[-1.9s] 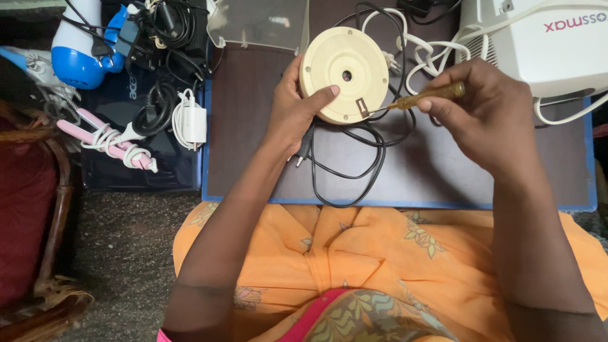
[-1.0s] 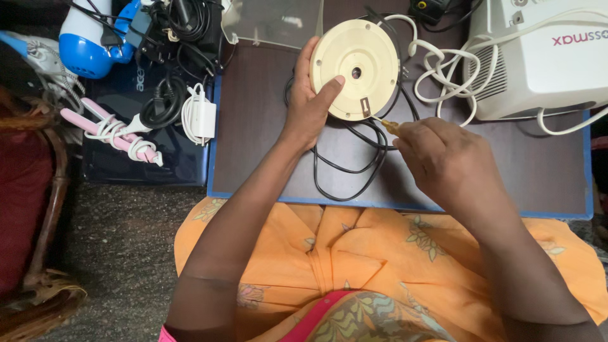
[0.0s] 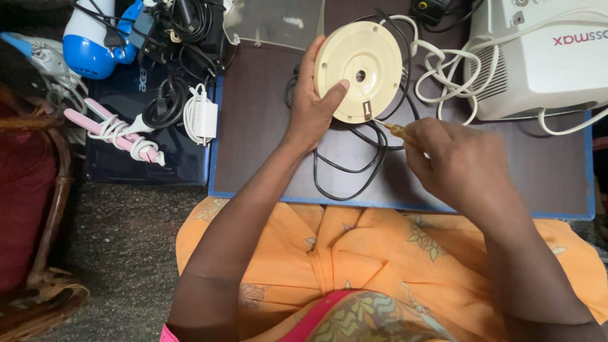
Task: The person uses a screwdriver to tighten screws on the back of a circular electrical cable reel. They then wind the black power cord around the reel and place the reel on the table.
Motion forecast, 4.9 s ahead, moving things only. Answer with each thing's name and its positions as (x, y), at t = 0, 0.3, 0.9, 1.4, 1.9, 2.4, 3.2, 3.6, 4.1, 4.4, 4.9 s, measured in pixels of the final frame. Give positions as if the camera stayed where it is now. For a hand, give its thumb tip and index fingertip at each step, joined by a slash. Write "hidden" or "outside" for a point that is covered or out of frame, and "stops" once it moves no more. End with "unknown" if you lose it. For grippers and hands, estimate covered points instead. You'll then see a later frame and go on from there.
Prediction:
yellow-handled screwdriver: (405, 135) (402, 136) (408, 129) (421, 121) (421, 115) (419, 117) (418, 115) (414, 123) (386, 133) (383, 136) (380, 138)
right hand: (410, 139)/(416, 136) (399, 142)/(412, 138) (404, 127)/(427, 135) (424, 128)/(429, 111) (424, 118)/(433, 104) (415, 125)/(416, 111) (423, 119)/(426, 123) (414, 133)/(410, 115) (392, 140)/(387, 131) (390, 147)/(376, 132) (379, 150)/(382, 137)

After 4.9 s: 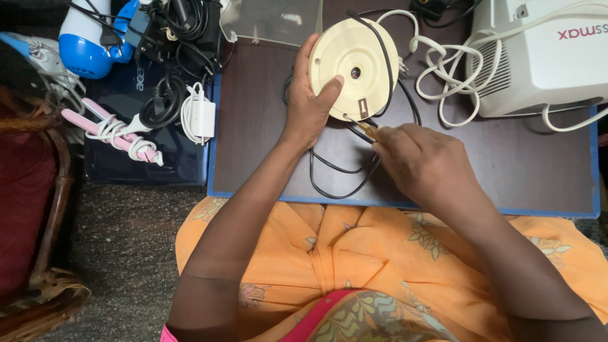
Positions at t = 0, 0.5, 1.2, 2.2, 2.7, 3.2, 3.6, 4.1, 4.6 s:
right hand: (377, 148)/(380, 135) (393, 153)/(391, 138) (397, 149)/(392, 131) (393, 148)/(389, 131) (387, 148)/(386, 132) (385, 139)/(391, 129) (394, 143)/(393, 128) (399, 143)/(400, 126) (394, 143)/(394, 128)

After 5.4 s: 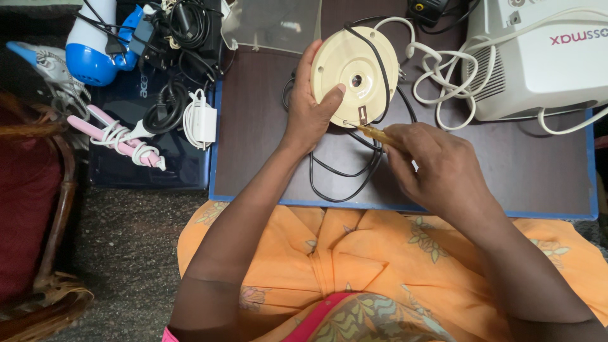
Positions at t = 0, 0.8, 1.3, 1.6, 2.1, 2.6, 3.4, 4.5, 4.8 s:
cream and red round cable reel with black cord: (354, 78) (354, 77) (354, 77) (355, 77) (355, 77) (355, 80) (367, 84) stops
yellow-handled screwdriver: (382, 137) (379, 138) (381, 132) (380, 135) (378, 140) (383, 132) (390, 109) stops
left hand: (342, 88)/(318, 42) (341, 89)/(317, 41) (341, 89)/(317, 41) (343, 89)/(319, 39) (342, 89)/(319, 40) (341, 93)/(318, 44) (354, 102)/(336, 44) stops
right hand: (390, 148)/(392, 135) (380, 147)/(393, 140) (382, 133)/(400, 133) (381, 149)/(386, 126) (385, 151)/(387, 138) (382, 139)/(395, 131) (400, 127)/(410, 111) (393, 128)/(403, 112) (394, 127)/(404, 111)

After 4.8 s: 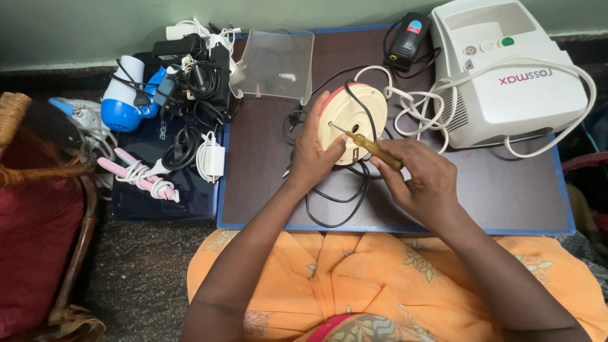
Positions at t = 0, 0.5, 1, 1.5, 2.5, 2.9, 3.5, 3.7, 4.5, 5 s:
cream and red round cable reel with black cord: (351, 123) (349, 124) (350, 123) (353, 123) (353, 123) (352, 123) (346, 121) (336, 118) stops
yellow-handled screwdriver: (367, 145) (358, 154) (361, 151) (365, 150) (369, 144) (370, 142) (415, 119) (437, 101) (407, 126) (405, 128)
left hand: (343, 139)/(323, 93) (339, 139)/(321, 92) (340, 139)/(320, 92) (344, 139)/(321, 93) (345, 140)/(323, 93) (343, 139)/(322, 93) (336, 135)/(317, 90) (324, 128)/(307, 90) (324, 119)/(305, 89) (324, 119)/(305, 89)
right hand: (375, 159)/(381, 145) (365, 173)/(372, 161) (370, 170)/(375, 152) (371, 165)/(378, 154) (378, 159)/(386, 150) (377, 150)/(393, 149) (433, 121)/(441, 114) (459, 113)/(469, 98) (418, 132)/(421, 116) (415, 135)/(414, 120)

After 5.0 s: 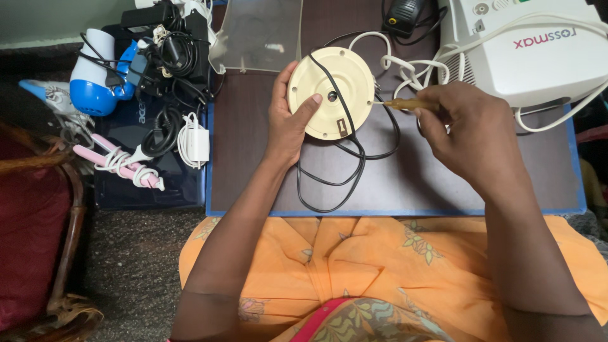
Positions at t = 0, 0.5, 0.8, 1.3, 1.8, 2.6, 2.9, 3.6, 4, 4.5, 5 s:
yellow-handled screwdriver: (409, 105) (407, 107) (408, 108) (408, 105) (409, 107) (406, 110) (400, 114) (400, 111) (405, 108) (421, 119) (441, 120)
right hand: (420, 112)/(419, 95) (414, 116)/(416, 97) (415, 117)/(416, 99) (419, 115)/(419, 96) (417, 116)/(417, 97) (408, 117)/(414, 104) (398, 114)/(412, 113) (399, 109)/(411, 111) (403, 105)/(422, 113) (419, 123)/(434, 117) (439, 128)/(446, 103)

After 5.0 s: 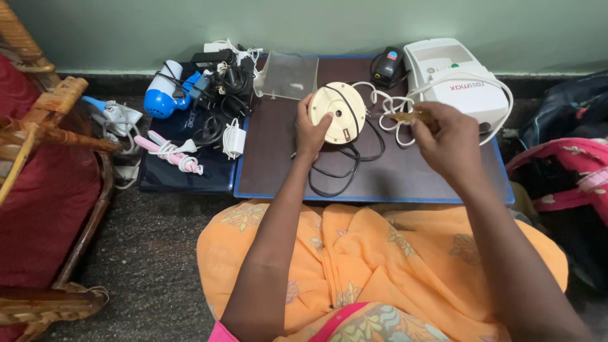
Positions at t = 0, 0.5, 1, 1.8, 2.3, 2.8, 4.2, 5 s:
cream and red round cable reel with black cord: (337, 113) (332, 128) (331, 127) (338, 122) (342, 122) (346, 122) stops
yellow-handled screwdriver: (415, 117) (402, 111) (392, 108) (373, 117) (371, 119) (373, 126) stops
left hand: (330, 116)/(313, 96) (319, 129)/(300, 97) (313, 133)/(317, 100) (333, 113)/(326, 95) (337, 116)/(329, 98) (345, 120)/(335, 98) stops
right hand: (415, 121)/(418, 107) (406, 117)/(414, 109) (398, 115)/(401, 104) (379, 125)/(383, 115) (373, 128)/(378, 116) (372, 134)/(380, 126) (374, 136)/(381, 123) (377, 134)/(384, 125)

